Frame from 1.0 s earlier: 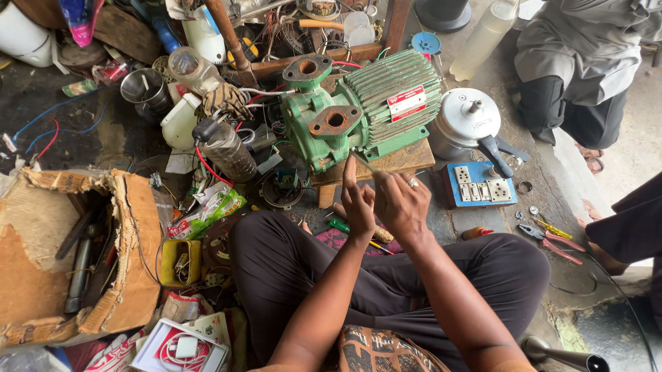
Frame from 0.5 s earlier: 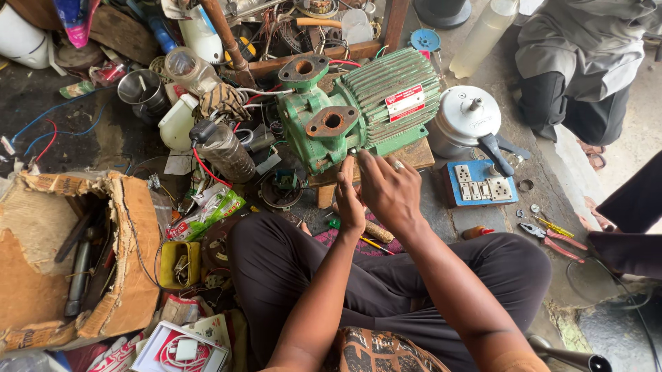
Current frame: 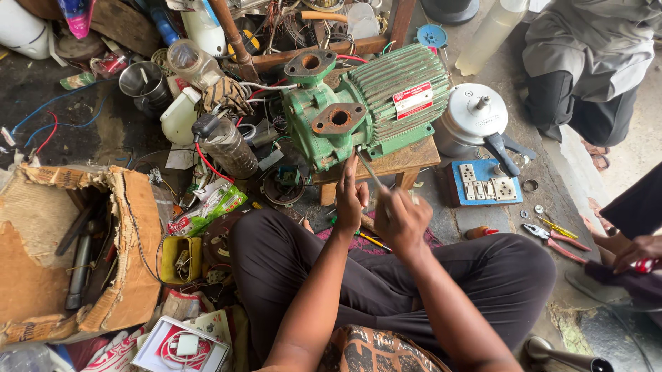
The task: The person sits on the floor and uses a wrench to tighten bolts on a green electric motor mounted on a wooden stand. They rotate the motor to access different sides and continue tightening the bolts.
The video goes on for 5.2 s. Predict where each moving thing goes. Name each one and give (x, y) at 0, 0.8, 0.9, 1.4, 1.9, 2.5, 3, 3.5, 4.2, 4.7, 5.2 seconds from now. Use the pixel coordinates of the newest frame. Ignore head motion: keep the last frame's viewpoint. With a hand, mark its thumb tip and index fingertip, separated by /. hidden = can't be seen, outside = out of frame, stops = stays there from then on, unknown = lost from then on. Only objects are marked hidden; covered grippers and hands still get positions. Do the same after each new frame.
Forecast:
steel wrench: (373, 175) (374, 173) (372, 169) (370, 155) (374, 183) (373, 174) (376, 175) (369, 179) (376, 156) (380, 164) (377, 158)
left hand: (347, 169)/(355, 149) (349, 177)/(352, 154) (350, 178)/(352, 153) (354, 178)/(355, 152) (349, 178)/(355, 151) (353, 177)/(351, 149) (350, 180)/(354, 152) (352, 182)/(353, 153) (359, 177)/(353, 155) (359, 182)/(352, 152) (361, 177)/(352, 154)
right hand: (384, 195)/(385, 199) (382, 187)/(385, 189) (373, 178)/(379, 173) (372, 160)/(373, 156) (384, 205)/(388, 219) (384, 191)/(386, 192) (386, 186)/(391, 200) (381, 205)/(384, 210) (374, 152)/(381, 159) (383, 165)/(391, 168) (376, 154)/(385, 160)

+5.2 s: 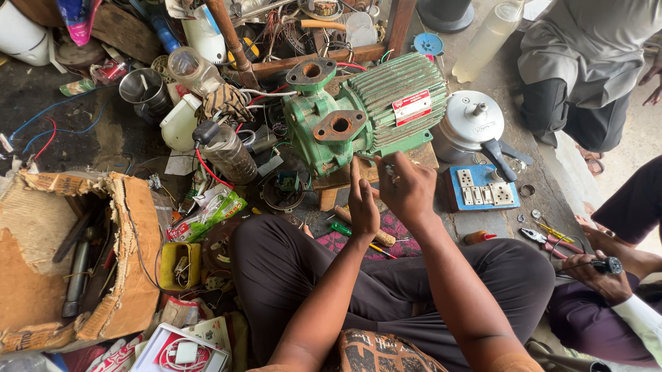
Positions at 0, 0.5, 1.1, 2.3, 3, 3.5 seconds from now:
steel wrench: (376, 163) (367, 161) (371, 184) (378, 175) (370, 173) (368, 180)
right hand: (376, 160)/(385, 165) (366, 166)/(371, 163) (381, 210)/(384, 221) (383, 186)/(385, 190) (381, 197)/(386, 191) (375, 199)/(378, 200)

